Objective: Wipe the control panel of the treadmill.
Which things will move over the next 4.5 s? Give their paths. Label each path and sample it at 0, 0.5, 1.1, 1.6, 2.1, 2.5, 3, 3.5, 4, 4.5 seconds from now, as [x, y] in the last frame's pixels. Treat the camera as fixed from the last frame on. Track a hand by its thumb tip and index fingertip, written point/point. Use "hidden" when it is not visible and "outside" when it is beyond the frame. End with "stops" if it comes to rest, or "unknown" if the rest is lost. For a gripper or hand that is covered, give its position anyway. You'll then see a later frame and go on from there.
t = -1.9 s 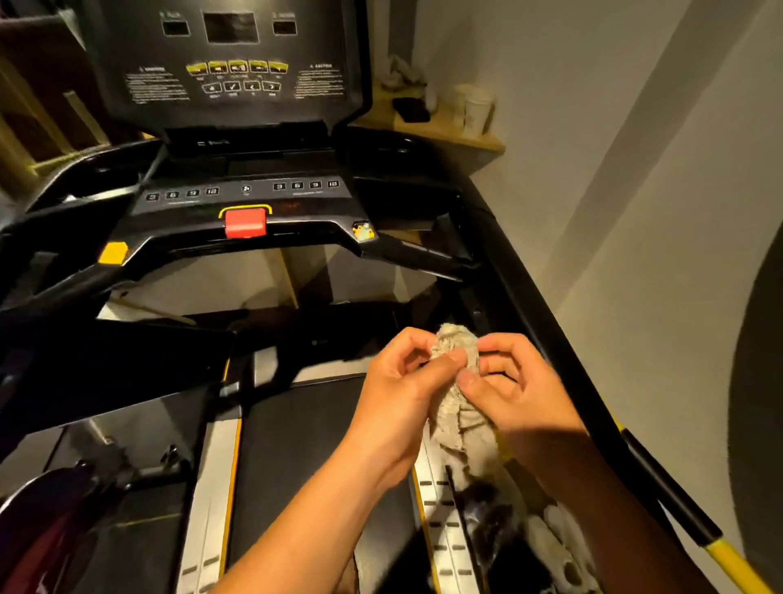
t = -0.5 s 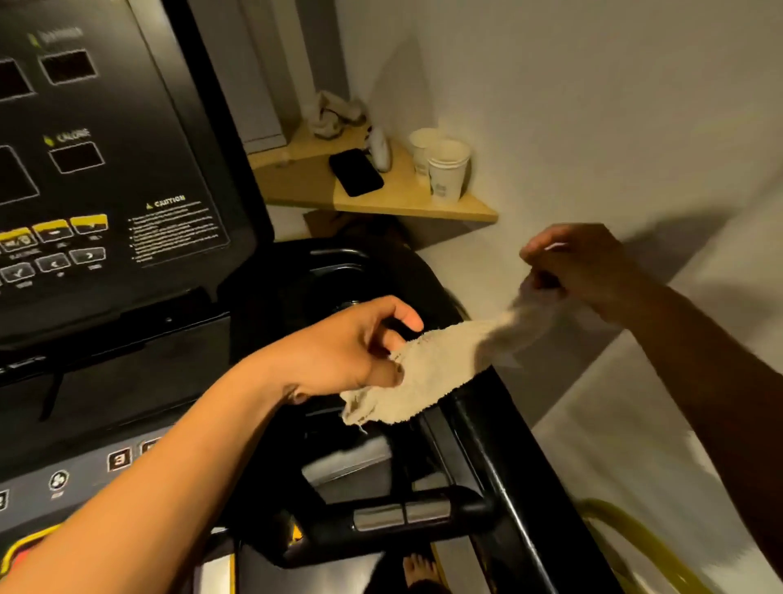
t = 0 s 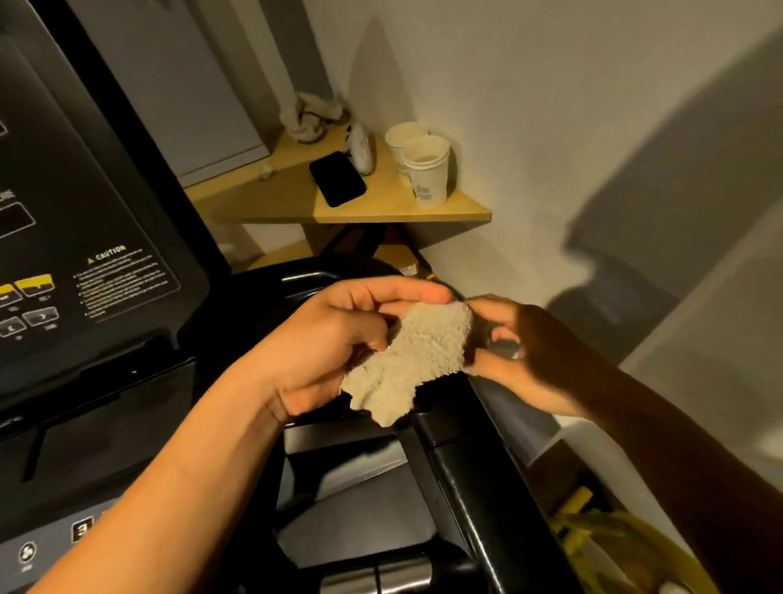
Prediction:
small off-white cleaning cloth: [414, 358] [468, 302] [437, 286] [407, 353] [459, 396] [404, 293] [436, 326] [473, 385] [404, 329] hidden
left hand: [386, 357]/[451, 313] [379, 313]/[415, 263] [400, 233]/[427, 218] [386, 369]/[386, 339] [403, 378]/[405, 336] [407, 377]/[410, 339] [409, 378]/[410, 338] [407, 378]/[408, 339] [319, 326]/[334, 307] [199, 377]/[236, 351]
right hand: [459, 350]/[446, 308] [453, 279]/[433, 262] [438, 221]/[453, 201] [401, 340]/[398, 306] [454, 414]/[448, 374] [415, 281]/[405, 274] [438, 309]/[424, 313] [460, 377]/[456, 348] [411, 348]/[408, 300] [250, 433]/[246, 416]

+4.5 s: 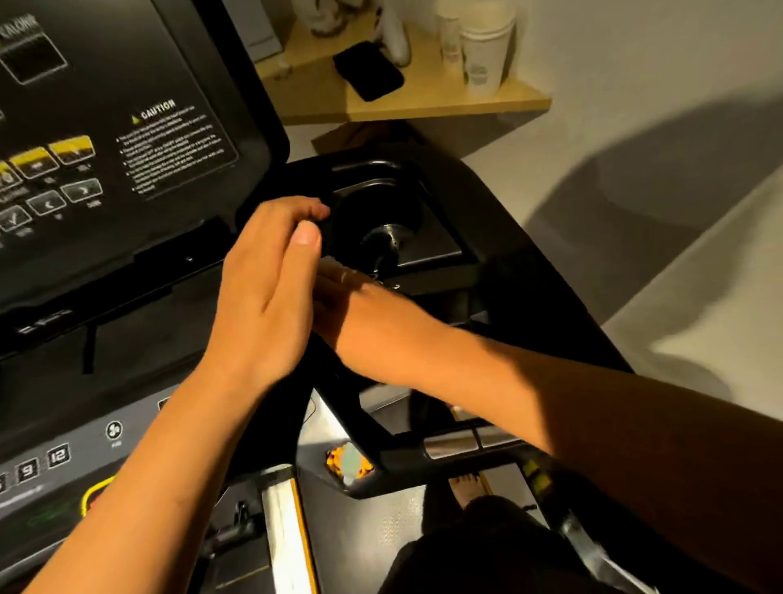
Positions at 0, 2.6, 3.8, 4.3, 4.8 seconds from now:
small off-white cleaning cloth: hidden [605, 352] [721, 509] [596, 339] [534, 314]
left hand: [304, 224]/[329, 210] [584, 259]/[571, 233] [591, 247]/[577, 243] [529, 512]/[528, 479] [465, 499]/[458, 426]
right hand: [328, 316]/[315, 305] [608, 364]/[585, 307] [670, 462]/[633, 448] [574, 402]/[596, 324] [505, 323]/[564, 263]

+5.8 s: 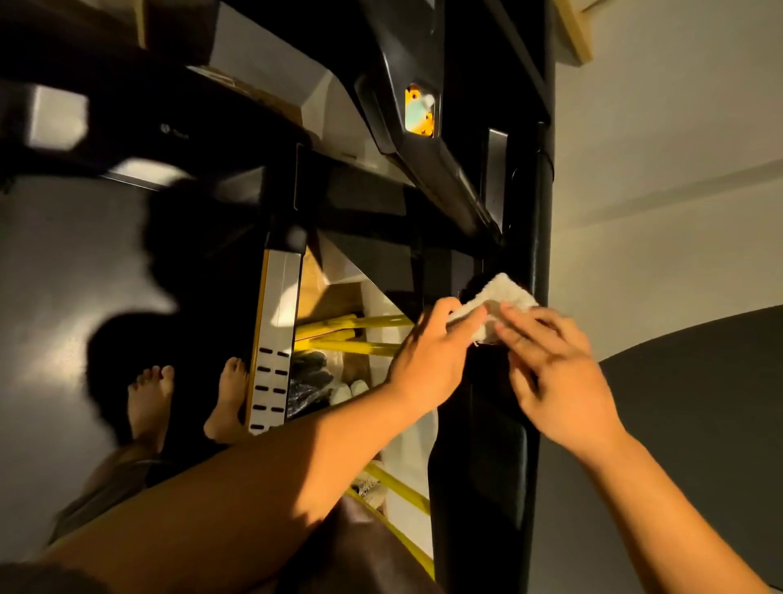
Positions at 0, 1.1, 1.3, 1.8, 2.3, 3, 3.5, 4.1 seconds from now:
small off-white cleaning cloth: [494, 306] [428, 227] [461, 299] [520, 271] [540, 392] [553, 158] [426, 165] [461, 205]
left hand: [463, 342]/[477, 304] [442, 249]/[429, 234] [487, 343]/[465, 301] [558, 310]/[548, 258] [537, 420]/[553, 378] [447, 225]/[460, 183] [385, 226]/[417, 231] [405, 216]/[424, 202]
right hand: [514, 360]/[498, 322] [534, 290]/[553, 261] [546, 293]/[553, 265] [584, 300]/[580, 275] [544, 409]/[551, 385] [584, 161]/[588, 105] [406, 207]/[414, 183] [461, 202]/[465, 204]

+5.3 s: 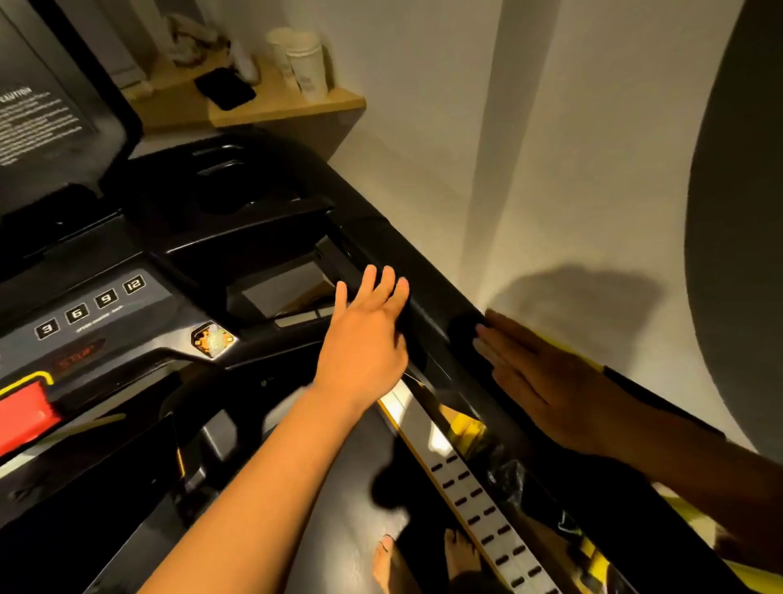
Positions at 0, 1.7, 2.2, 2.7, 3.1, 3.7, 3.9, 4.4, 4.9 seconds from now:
small off-white cleaning cloth: [485, 349] hidden [508, 361] [574, 403] outside outside outside outside outside
left hand: [391, 325]/[403, 267] [470, 265]/[459, 228] [465, 270]/[452, 231] [497, 303]/[489, 256] [589, 461]/[581, 410] [531, 480]/[582, 422] [530, 485]/[585, 422] outside outside

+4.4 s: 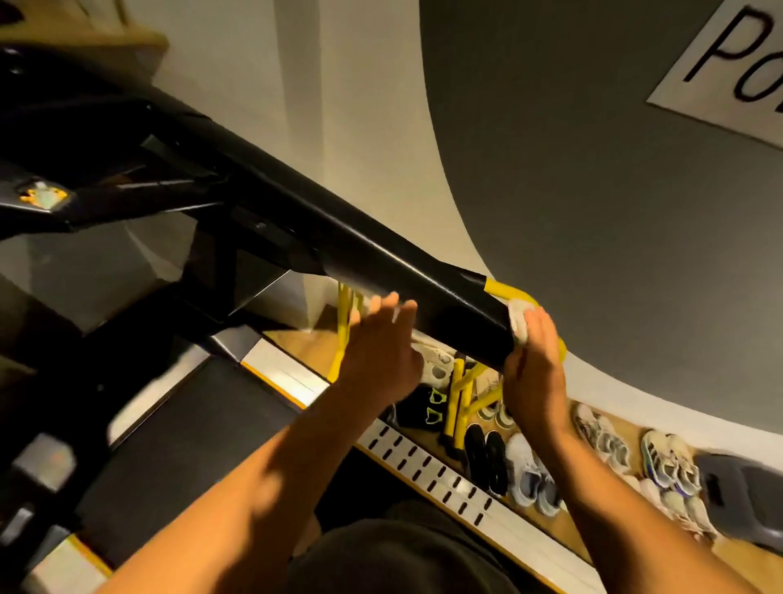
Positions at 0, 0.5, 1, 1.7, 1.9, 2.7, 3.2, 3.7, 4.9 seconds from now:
small off-white cleaning cloth: [519, 322] [540, 346] [546, 406] [541, 438] [554, 418] [500, 338] [495, 339] [481, 333] [438, 305]
left hand: [421, 352]/[418, 300] [529, 356]/[533, 354] [540, 398]/[528, 379] [498, 426]/[498, 425] [517, 427]/[509, 399] [494, 338]/[459, 342] [480, 338]/[452, 353] [473, 335]/[450, 350] [430, 307]/[408, 327]
right hand: [530, 345]/[522, 327] [544, 358]/[536, 336] [558, 436]/[541, 374] [582, 436]/[565, 410] [607, 405]/[564, 385] [501, 330]/[509, 328] [484, 279]/[473, 303] [489, 275]/[478, 306] [485, 284]/[476, 306]

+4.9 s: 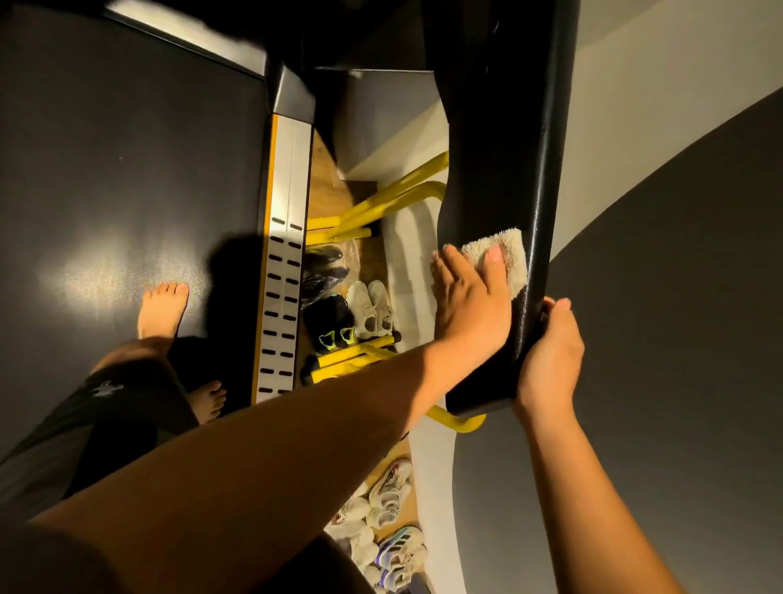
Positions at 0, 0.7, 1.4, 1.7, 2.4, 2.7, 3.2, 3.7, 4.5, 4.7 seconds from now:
small off-white cleaning cloth: [494, 265] [500, 225] [520, 136] [501, 32] outside [560, 3] outside [576, 10] [540, 315] [501, 367]
left hand: [491, 253]/[443, 245] [499, 188]/[451, 179] [519, 106]/[464, 131] [551, 87]/[501, 107] outside outside [571, 9]/outside [586, 114]/[562, 103] [543, 415]/[530, 374] [438, 436]/[455, 413]
right hand: [560, 303]/[518, 309] [564, 251]/[527, 267] [561, 251]/[531, 244] [559, 250]/[531, 241] [545, 108]/[578, 96] [545, 102]/[575, 91] [563, 103]/[579, 96] [639, 156]/[617, 145] [535, 390]/[535, 373] [478, 440]/[473, 418]

